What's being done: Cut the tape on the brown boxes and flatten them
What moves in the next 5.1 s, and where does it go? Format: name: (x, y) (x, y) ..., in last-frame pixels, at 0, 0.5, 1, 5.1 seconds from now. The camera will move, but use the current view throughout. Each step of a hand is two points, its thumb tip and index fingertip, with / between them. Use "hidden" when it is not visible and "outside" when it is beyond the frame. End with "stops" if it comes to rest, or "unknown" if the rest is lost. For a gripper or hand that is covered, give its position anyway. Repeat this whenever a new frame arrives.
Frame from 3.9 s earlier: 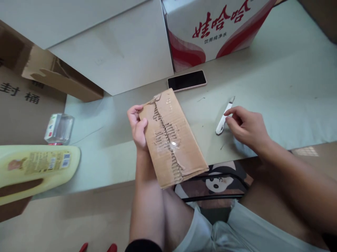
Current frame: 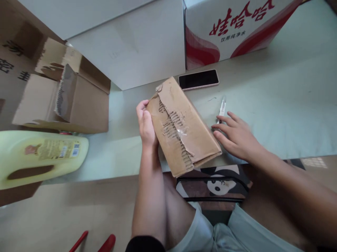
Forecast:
brown cardboard box with torn taped seam: (183, 127) (197, 128) (205, 121) hidden
white utility knife: (222, 113) hidden hidden (224, 121)
left hand: (145, 107)/(147, 103) (171, 114)/(174, 117) (155, 106)/(160, 120) (140, 113)/(143, 115)
right hand: (214, 131)/(211, 129) (224, 124)/(219, 111) (244, 116)/(241, 115) (280, 66)/(286, 60)

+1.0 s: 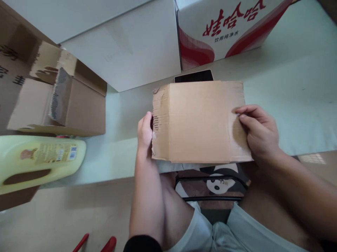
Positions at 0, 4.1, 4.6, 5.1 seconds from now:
left hand: (151, 108)/(156, 122) (136, 115)/(139, 117) (116, 127)/(118, 130) (94, 142)/(96, 146)
right hand: (238, 116)/(235, 115) (273, 65)/(279, 60) (217, 92)/(217, 89) (59, 130)/(52, 119)

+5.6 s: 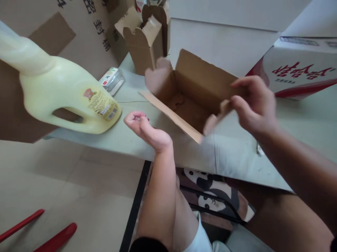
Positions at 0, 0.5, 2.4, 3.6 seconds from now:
brown cardboard box with tabbed flaps: (192, 98) (234, 132) (230, 99) (212, 119)
left hand: (141, 116)/(142, 118) (214, 104)/(223, 106) (219, 107)/(215, 123) (213, 116)/(205, 126)
right hand: (228, 99)/(226, 91) (280, 136)/(312, 117) (269, 152)/(277, 129) (291, 146)/(268, 134)

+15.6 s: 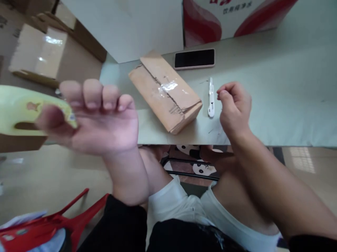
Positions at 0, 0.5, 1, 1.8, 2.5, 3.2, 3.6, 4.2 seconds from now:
white utility knife: (211, 98) (211, 98) (211, 98) (211, 98) (211, 98) (211, 98) (208, 87) (198, 45)
left hand: (44, 107)/(84, 116) (98, 98)/(116, 110) (101, 104)/(122, 111) (103, 97)/(125, 109) (125, 88)/(130, 90) (117, 88)/(124, 85) (136, 88)/(132, 75) (138, 88)/(136, 80)
right hand: (222, 90)/(217, 96) (201, 110)/(194, 111) (201, 112)/(194, 112) (214, 111)/(207, 109) (213, 103)/(213, 101) (205, 110)/(212, 99) (209, 110)/(218, 97) (201, 87)/(203, 61)

